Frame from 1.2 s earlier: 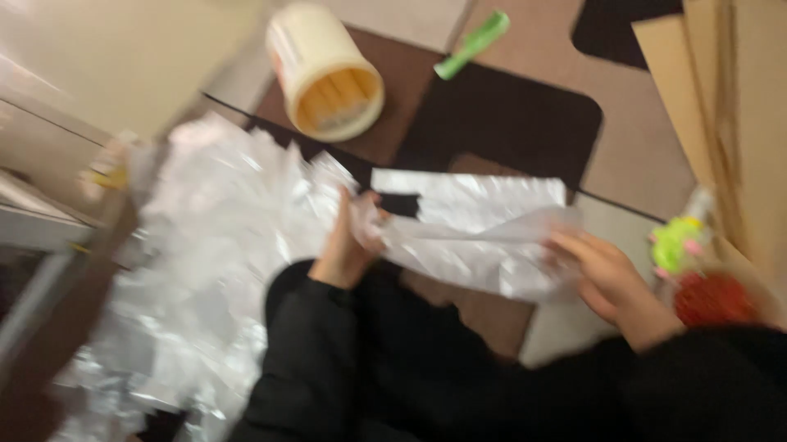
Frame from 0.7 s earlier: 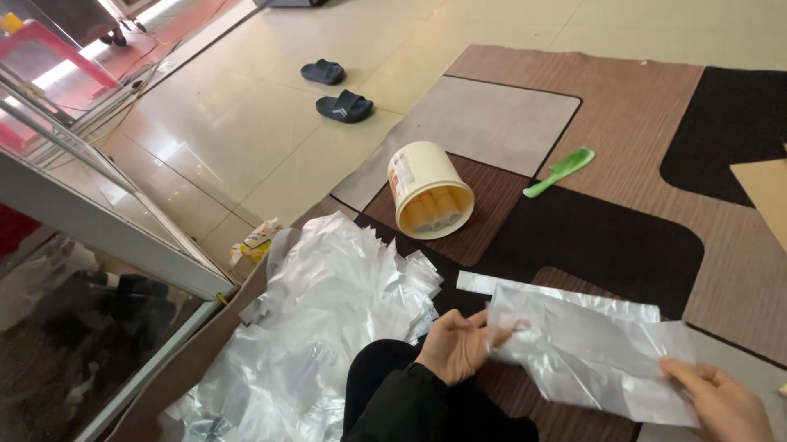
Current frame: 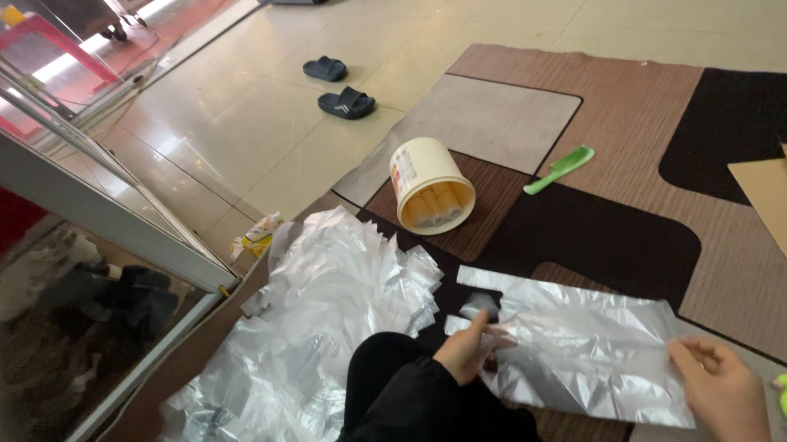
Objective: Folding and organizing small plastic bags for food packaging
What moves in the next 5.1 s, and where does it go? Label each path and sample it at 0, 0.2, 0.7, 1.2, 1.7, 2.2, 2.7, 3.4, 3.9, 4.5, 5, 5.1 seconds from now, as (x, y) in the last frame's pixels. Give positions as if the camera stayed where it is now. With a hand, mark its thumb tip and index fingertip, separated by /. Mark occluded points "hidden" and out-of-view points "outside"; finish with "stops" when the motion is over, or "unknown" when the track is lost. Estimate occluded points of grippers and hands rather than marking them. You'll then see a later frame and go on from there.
translucent white plastic bag: (580, 359) (576, 346) (570, 330) (564, 330) (563, 326) (561, 325) (562, 326) (561, 322) (560, 322) (556, 325) (567, 327) (569, 327)
left hand: (486, 310)/(506, 334) (464, 293)/(491, 318) (504, 313)/(499, 295) (494, 319)/(485, 302) (493, 316)/(491, 299) (502, 313)/(494, 300) (501, 315)/(495, 299) (497, 313)/(494, 295) (615, 330)/(613, 322) (470, 295)/(477, 283) (498, 282)/(499, 271) (488, 279)/(495, 272)
right hand: (671, 349)/(675, 353) (670, 337)/(674, 334) (653, 333)/(658, 333) (647, 340)/(660, 333) (650, 343)/(655, 338) (648, 346)/(650, 335) (650, 342)/(655, 333) (640, 331)/(634, 317) (635, 330)/(634, 313) (637, 333)/(635, 319) (649, 335)/(643, 319) (650, 337)/(645, 321)

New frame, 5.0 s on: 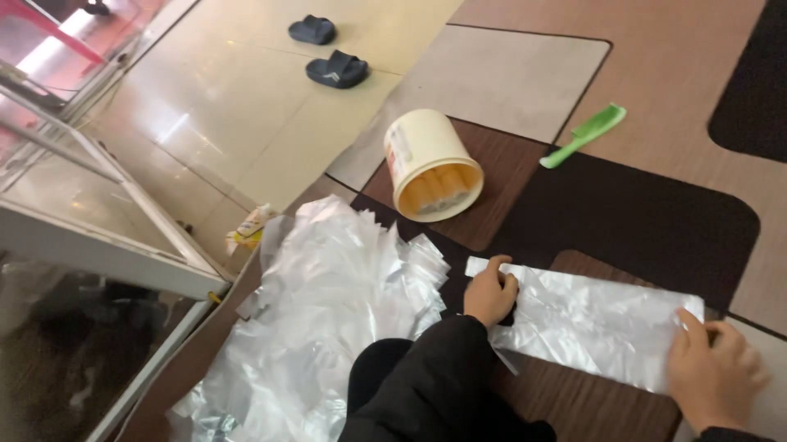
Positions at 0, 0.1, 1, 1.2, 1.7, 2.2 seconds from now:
left hand: (510, 277)/(511, 262) (498, 272)/(507, 263) (454, 250)/(456, 251) (508, 278)/(495, 258) (522, 286)/(528, 280) (461, 262)/(461, 265)

